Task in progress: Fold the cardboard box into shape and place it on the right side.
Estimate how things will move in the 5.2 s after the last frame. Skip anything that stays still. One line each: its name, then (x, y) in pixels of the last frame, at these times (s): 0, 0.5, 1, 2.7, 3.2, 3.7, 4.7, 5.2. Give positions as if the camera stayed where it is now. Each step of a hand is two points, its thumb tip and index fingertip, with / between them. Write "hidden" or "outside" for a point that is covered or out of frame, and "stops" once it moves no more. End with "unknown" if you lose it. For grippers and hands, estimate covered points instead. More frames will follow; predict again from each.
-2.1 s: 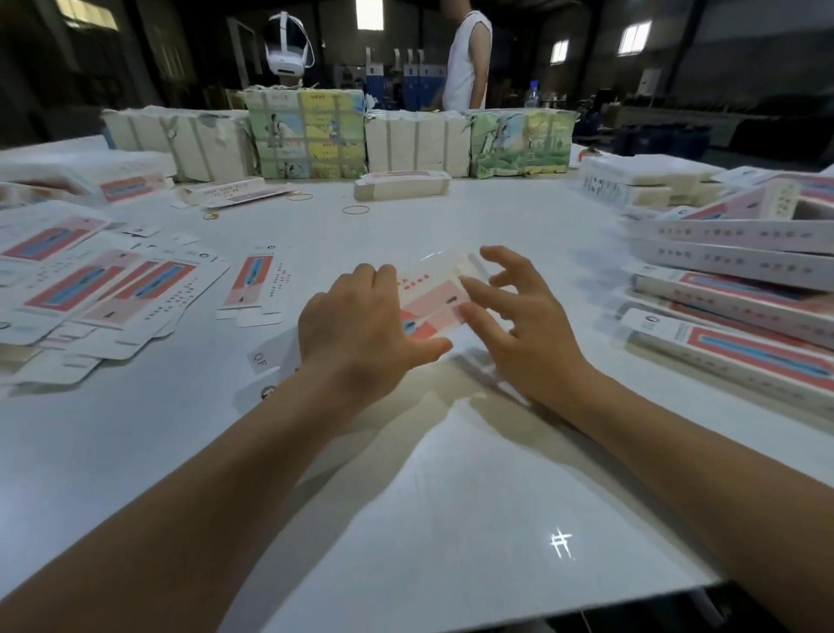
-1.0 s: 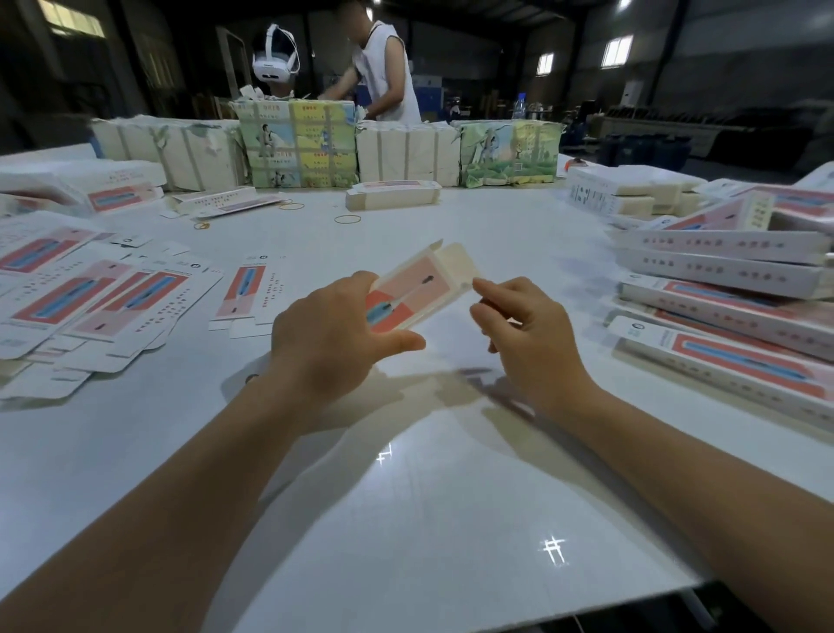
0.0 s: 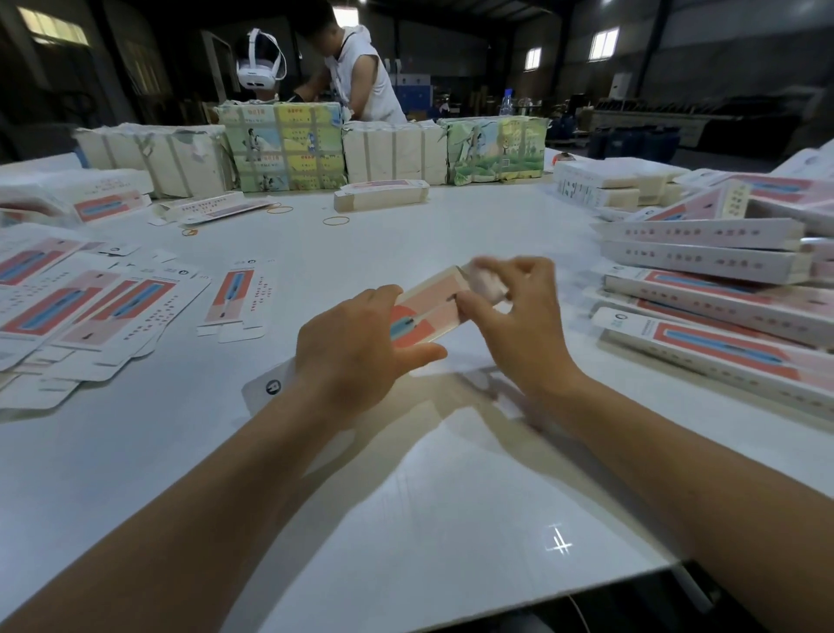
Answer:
pink and white cardboard box: (395, 329) (393, 346) (394, 334) (377, 350) hidden hidden hidden hidden
pink and white cardboard box: (55, 311) (55, 311) (55, 311) hidden hidden hidden hidden (8, 313)
left hand: (445, 341)/(400, 301) (439, 354)/(400, 322) (437, 349)/(401, 299) (415, 382)/(405, 335) unknown
right hand: (459, 289)/(469, 259) (453, 316)/(455, 331) (461, 297)/(446, 288) (412, 371)/(389, 307) unknown

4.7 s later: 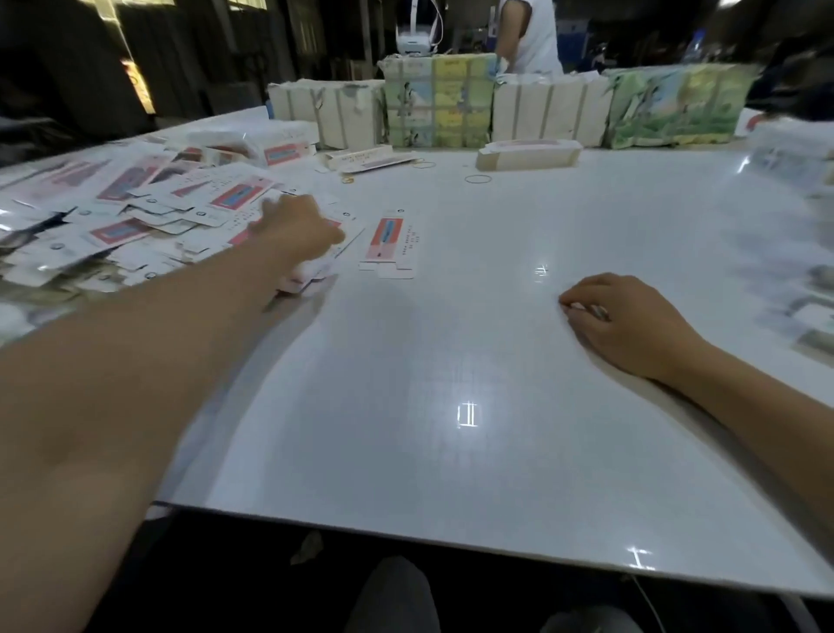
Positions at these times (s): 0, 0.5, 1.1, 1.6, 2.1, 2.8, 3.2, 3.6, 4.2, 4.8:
pink and white cardboard box: hidden (253, 227) (411, 208) (546, 302) (551, 285) (545, 282) (545, 274) (537, 290) (550, 280) (550, 276)
left hand: (339, 233)/(307, 215) (256, 253)/(185, 212) (364, 185)/(369, 179) (586, 340)/(556, 261) (584, 307)/(526, 276) (575, 316)/(534, 292) (561, 308)/(529, 274) (555, 325)/(526, 285) (578, 310)/(540, 274) (572, 302)/(537, 261)
right hand: (572, 304)/(555, 299) (574, 305)/(558, 299) (580, 283)/(568, 283) (611, 271)/(607, 270) (590, 274)/(571, 271) (587, 273)/(602, 285) (610, 262)/(598, 265) (597, 281)/(614, 239) (612, 266)/(691, 212) (626, 239)/(594, 270)

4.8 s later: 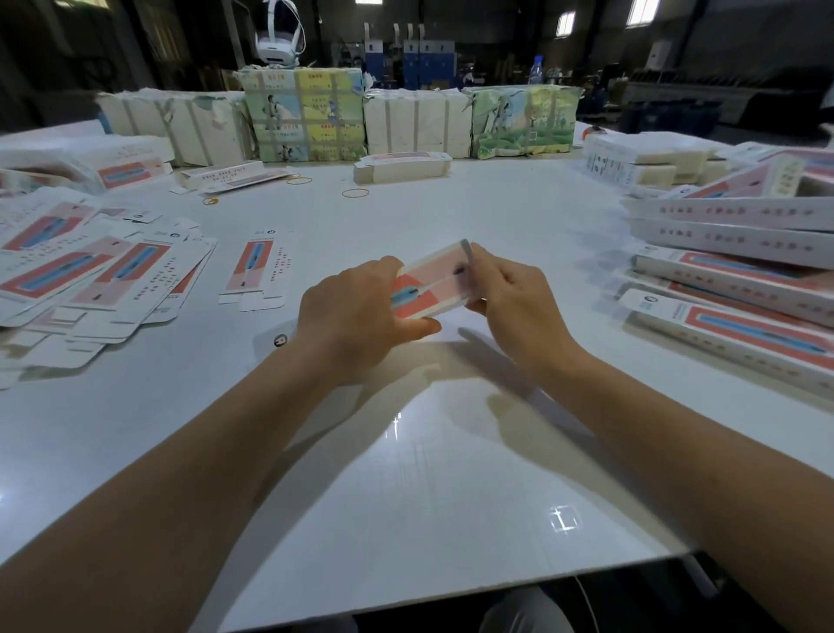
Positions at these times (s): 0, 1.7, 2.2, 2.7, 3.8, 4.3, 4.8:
pink and white cardboard box: (397, 296) (395, 306) (712, 89) outside hidden hidden hidden
pink and white cardboard box: (133, 266) (133, 266) (133, 266) (133, 266) (133, 266) (123, 257) (375, 276)
left hand: (437, 314)/(401, 276) (433, 334)/(403, 293) (399, 318)/(370, 306) (398, 326)/(378, 313) (149, 284)/(62, 273) (151, 295)/(83, 281) (336, 265)/(360, 255)
right hand: (474, 248)/(451, 280) (439, 323)/(437, 224) (775, 98)/(786, 56) outside (439, 307)/(426, 303) (437, 311)/(425, 307) (494, 233)/(471, 252)

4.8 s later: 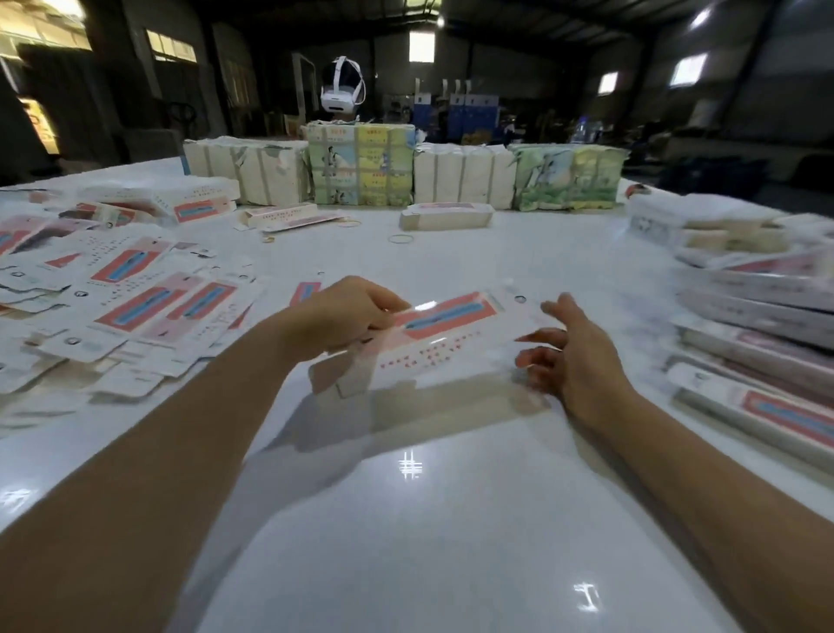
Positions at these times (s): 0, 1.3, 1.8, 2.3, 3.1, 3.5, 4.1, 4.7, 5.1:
pink and white cardboard box: (430, 334) (484, 348) (414, 366) (402, 381) (443, 369) (444, 344) (462, 347) (467, 352) (434, 348)
left hand: (392, 318)/(415, 310) (503, 397)/(478, 333) (454, 336)/(459, 361) (440, 334)/(432, 332) (466, 389)/(461, 349) (472, 365)/(437, 320) (495, 369)/(450, 305) (492, 384)/(443, 331) (460, 376)/(437, 323)
right hand: (549, 299)/(524, 316) (539, 318)/(537, 314) (501, 328)/(501, 307) (493, 342)/(494, 360) (502, 380)/(496, 383) (524, 328)/(524, 310) (527, 332)/(522, 323) (529, 338)/(536, 283) (515, 325)/(568, 290)

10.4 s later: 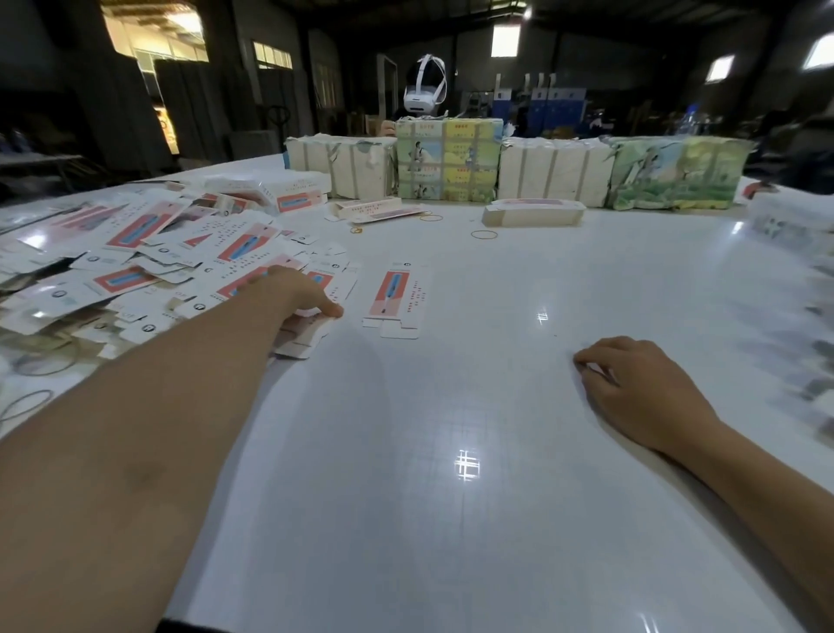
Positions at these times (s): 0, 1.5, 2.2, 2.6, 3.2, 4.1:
pink and white cardboard box: hidden (540, 348) (519, 350) (545, 356) (539, 350) (510, 352)
left hand: (341, 313)/(282, 287) (578, 401)/(569, 297) (577, 395)/(558, 303) (586, 377)/(562, 323) (608, 368)/(552, 310) (568, 394)/(542, 334)
right hand: (590, 364)/(571, 358) (629, 355)/(605, 339) (634, 353)/(641, 359) (636, 334)/(618, 357) (612, 356)/(625, 329) (622, 336)/(619, 314)

